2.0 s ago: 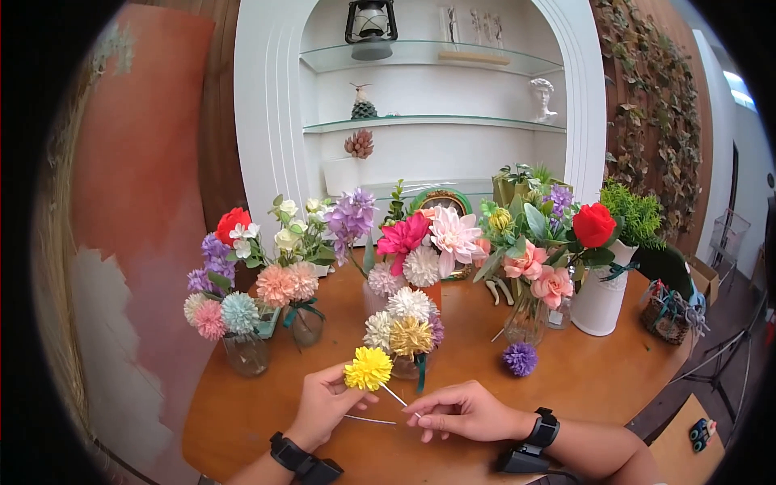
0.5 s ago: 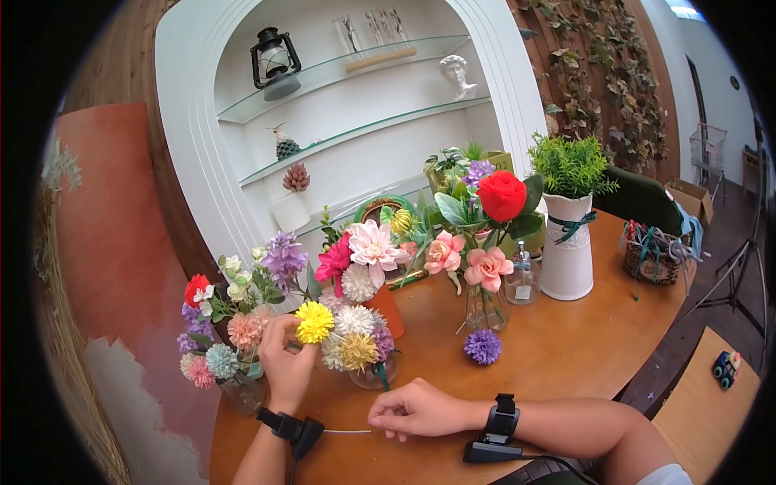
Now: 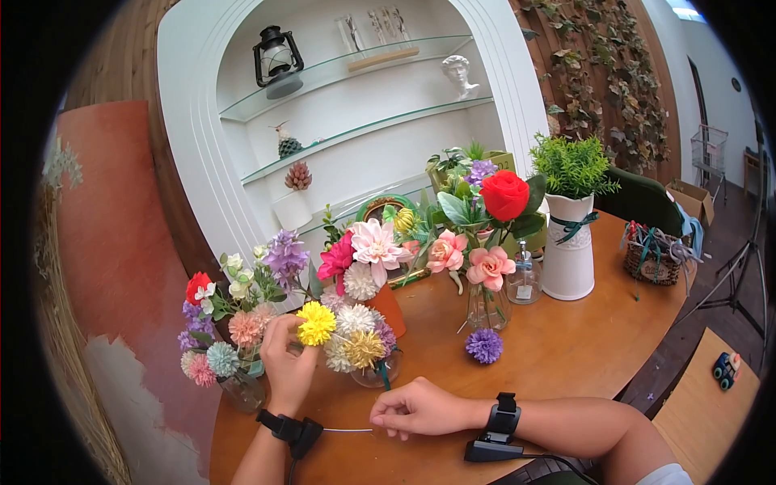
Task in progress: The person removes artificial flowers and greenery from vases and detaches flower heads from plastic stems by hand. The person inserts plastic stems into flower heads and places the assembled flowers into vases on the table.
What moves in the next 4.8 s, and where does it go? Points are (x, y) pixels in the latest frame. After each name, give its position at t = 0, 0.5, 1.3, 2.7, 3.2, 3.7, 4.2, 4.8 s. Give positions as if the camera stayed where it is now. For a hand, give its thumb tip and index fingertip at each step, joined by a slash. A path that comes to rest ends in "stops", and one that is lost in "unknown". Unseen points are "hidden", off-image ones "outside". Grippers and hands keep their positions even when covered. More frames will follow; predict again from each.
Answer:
yellow pompom flower with stem: (315, 324) (338, 334) (291, 308) (342, 338) stops
purple pompom flower head: (484, 346) (484, 346) (484, 346) (484, 346) (484, 346) (481, 351) (479, 356) (356, 404)
left hand: (314, 342)/(303, 325) (325, 350)/(323, 332) (284, 330)/(279, 318) (330, 358)/(329, 349) (273, 383)/(305, 393) (203, 484)/outside (236, 394)/(253, 400) (365, 414)/(363, 384)
right hand: (377, 421)/(373, 423) (377, 421)/(375, 423) (378, 421)/(376, 424) (378, 422)/(375, 423) (379, 418)/(379, 422) (431, 350)/(437, 345) (480, 357)/(485, 342) (379, 406)/(370, 392)

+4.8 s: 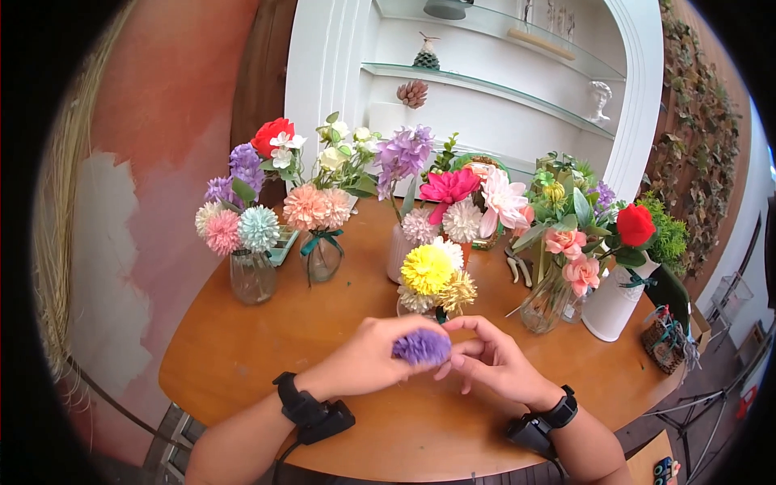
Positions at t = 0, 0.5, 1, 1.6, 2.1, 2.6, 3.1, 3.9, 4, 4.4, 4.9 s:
purple pompom flower head: (422, 348) (389, 293) (395, 298) (390, 302) (392, 311) (393, 314) (393, 315) (392, 313) (392, 312) (397, 312) (400, 312)
white plastic stem: (372, 370) (372, 370) (429, 374) (436, 339) (432, 350) stops
left hand: (434, 363)/(445, 329) (391, 305)/(394, 275) (388, 307)/(397, 277) (378, 293)/(395, 284) (396, 311)/(401, 291) (400, 317)/(403, 293) (401, 319)/(405, 292) (401, 322)/(402, 288) (400, 322)/(399, 288) stops
right hand: (455, 360)/(444, 340) (396, 405)/(387, 375) (444, 372)/(449, 363) (445, 384)/(432, 359) (450, 390)/(434, 366) (449, 391)/(431, 370) (449, 388)/(432, 367) (451, 383)/(431, 365) stops

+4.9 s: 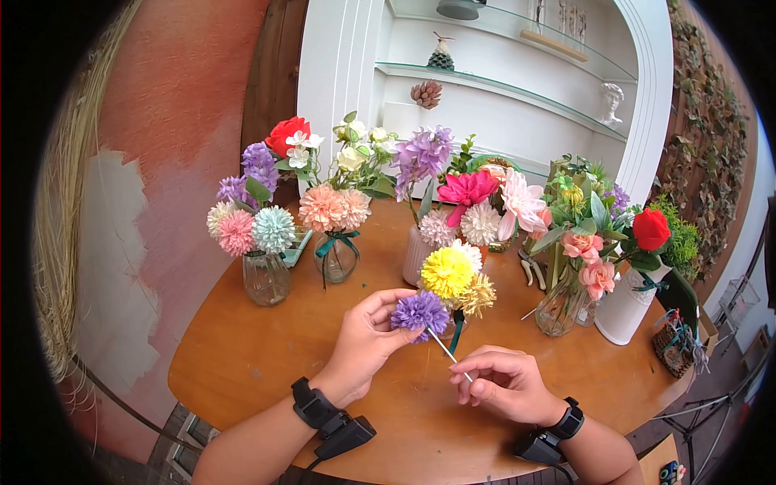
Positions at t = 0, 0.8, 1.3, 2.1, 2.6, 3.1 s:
purple pompom flower head: (420, 315) (423, 317) (425, 316) (433, 323) (460, 357) (486, 337)
white plastic stem: (450, 355) (451, 354) (453, 355) (459, 359) (458, 404) (475, 388)
left hand: (422, 327)/(416, 295) (422, 328)/(417, 302) (422, 328)/(420, 304) (429, 334)/(428, 310) (450, 368)/(457, 337) (446, 352)/(449, 322)
right hand: (469, 386)/(451, 369) (471, 385)/(452, 370) (469, 386)/(454, 372) (479, 380)/(459, 358) (467, 372)/(466, 336) (501, 342)/(509, 320)

